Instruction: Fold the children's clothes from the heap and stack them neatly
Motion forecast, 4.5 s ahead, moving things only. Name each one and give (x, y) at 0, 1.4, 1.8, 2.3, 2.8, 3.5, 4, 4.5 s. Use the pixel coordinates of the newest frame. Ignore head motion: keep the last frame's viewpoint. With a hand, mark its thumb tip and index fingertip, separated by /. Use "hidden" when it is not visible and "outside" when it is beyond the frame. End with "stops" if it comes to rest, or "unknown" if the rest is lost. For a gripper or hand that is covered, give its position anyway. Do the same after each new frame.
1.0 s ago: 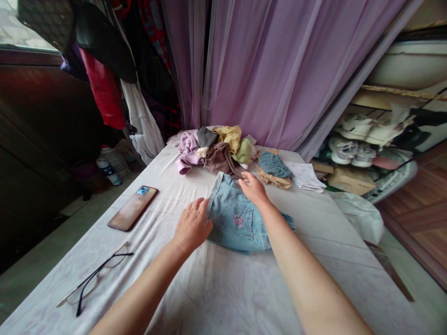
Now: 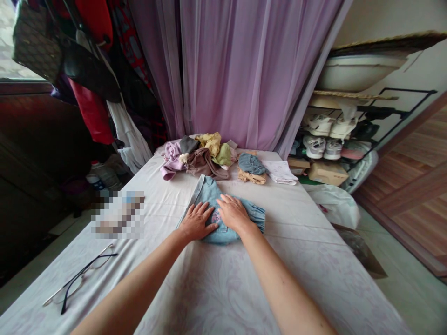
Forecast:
light blue denim shorts: (218, 216) (214, 219) (216, 219) (219, 221) (226, 220) (220, 220) stops
left hand: (217, 224)/(214, 209) (207, 184)/(208, 184) (197, 195)/(203, 193) (199, 219)/(201, 218) (203, 203)/(207, 198) (211, 214)/(205, 198) (204, 212)/(196, 191) (196, 206)/(188, 213)
right hand: (220, 208)/(216, 202) (227, 205)/(229, 200) (232, 203)/(230, 200) (238, 203)/(229, 199) (205, 216)/(205, 204) (221, 212)/(230, 202) (217, 216)/(218, 203) (208, 226)/(211, 211)

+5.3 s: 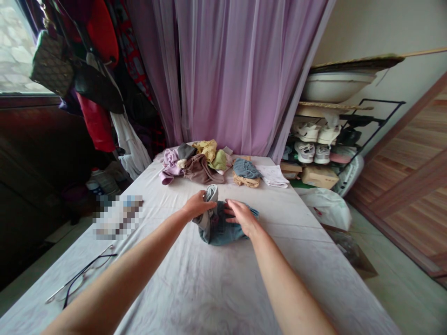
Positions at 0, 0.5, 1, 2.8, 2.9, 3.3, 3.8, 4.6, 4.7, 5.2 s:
light blue denim shorts: (221, 223) (241, 218) (239, 217) (247, 160) (247, 160) (244, 163) stops
left hand: (215, 203)/(209, 199) (250, 215)/(251, 210) (245, 240)/(247, 217) (197, 205)/(198, 199) (197, 206)/(198, 199) (197, 206)/(198, 199) (197, 207)/(198, 200) (198, 204)/(198, 197) stops
right hand: (228, 201)/(222, 199) (246, 204)/(245, 199) unknown

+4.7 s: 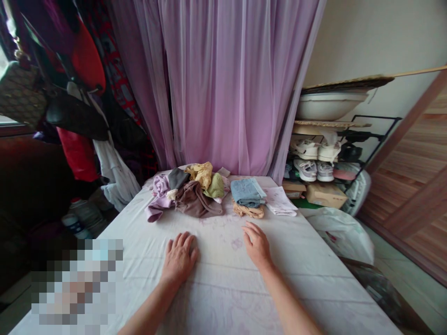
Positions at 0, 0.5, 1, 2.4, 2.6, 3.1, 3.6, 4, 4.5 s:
left hand: (193, 248)/(193, 237) (195, 249)/(195, 237) (196, 262)/(193, 245) (185, 304)/(182, 280) (184, 310)/(182, 287) (178, 317)/(181, 298) (183, 273)/(184, 260) (183, 275)/(182, 257) (189, 261)/(188, 246)
right hand: (246, 232)/(239, 228) (245, 264)/(239, 259) (245, 276)/(237, 271) (253, 309)/(245, 298) (255, 315)/(247, 303) (258, 322)/(249, 308) (239, 274)/(232, 269) (234, 245)/(230, 244) (264, 238)/(260, 232)

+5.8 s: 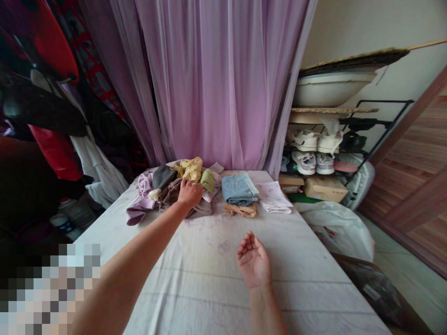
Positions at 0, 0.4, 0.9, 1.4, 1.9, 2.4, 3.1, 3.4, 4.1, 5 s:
light green shorts: (207, 181) (190, 180) (189, 245) (183, 249) (176, 254) (177, 254) (179, 255) (178, 255) (227, 260) (191, 272)
left hand: (205, 189)/(205, 191) (175, 154)/(184, 156) (162, 229)/(162, 224) unknown
right hand: (252, 238)/(251, 234) (251, 238)/(250, 234) (250, 238)/(249, 234) (247, 237)/(246, 234) (241, 238)/(239, 234) (204, 259)/(206, 250) (201, 261)/(206, 247) (198, 261)/(204, 255) (245, 237)/(242, 231) (230, 231)/(233, 225)

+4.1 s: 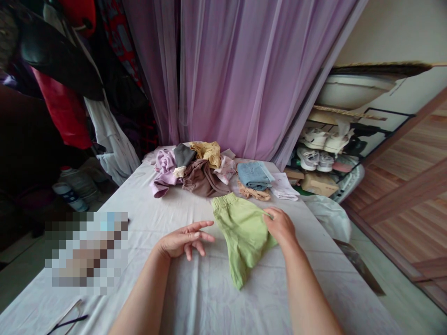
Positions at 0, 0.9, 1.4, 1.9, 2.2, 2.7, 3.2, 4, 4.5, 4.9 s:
light green shorts: (244, 233) (214, 240) (223, 237) (223, 240) (225, 240) (232, 243) (232, 248) (232, 243) (238, 245) (239, 246)
left hand: (200, 237)/(212, 224) (188, 214)/(193, 205) (188, 215)/(193, 204) (190, 216)/(191, 203) (185, 223)/(185, 209) (181, 259)/(183, 239) (182, 258)/(183, 242) (180, 244)/(180, 226) (233, 245)/(235, 234) (230, 247)/(231, 231)
right hand: (265, 214)/(261, 210) (249, 209)/(250, 205) unknown

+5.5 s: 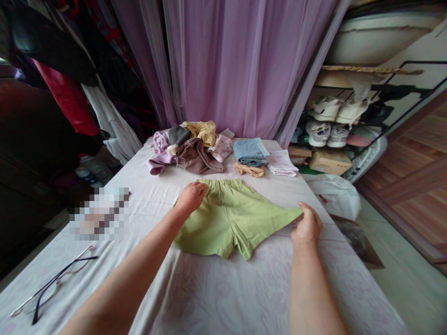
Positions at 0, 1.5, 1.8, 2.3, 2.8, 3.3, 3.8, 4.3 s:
light green shorts: (228, 218) (208, 203) (212, 206) (213, 204) (212, 203) (213, 202) stops
left hand: (205, 190)/(209, 189) (232, 231)/(231, 229) (202, 209)/(201, 210) (200, 219)/(200, 207) (228, 246)/(226, 231) (222, 228)/(226, 223) (218, 225)/(225, 219) (198, 223)/(210, 218)
right hand: (301, 207)/(299, 204) (295, 204)/(295, 203) (265, 203)/(264, 204) (267, 205)/(268, 205) (265, 218)/(259, 210) (256, 219)/(253, 207) (261, 212)/(255, 198) (255, 212)/(247, 201)

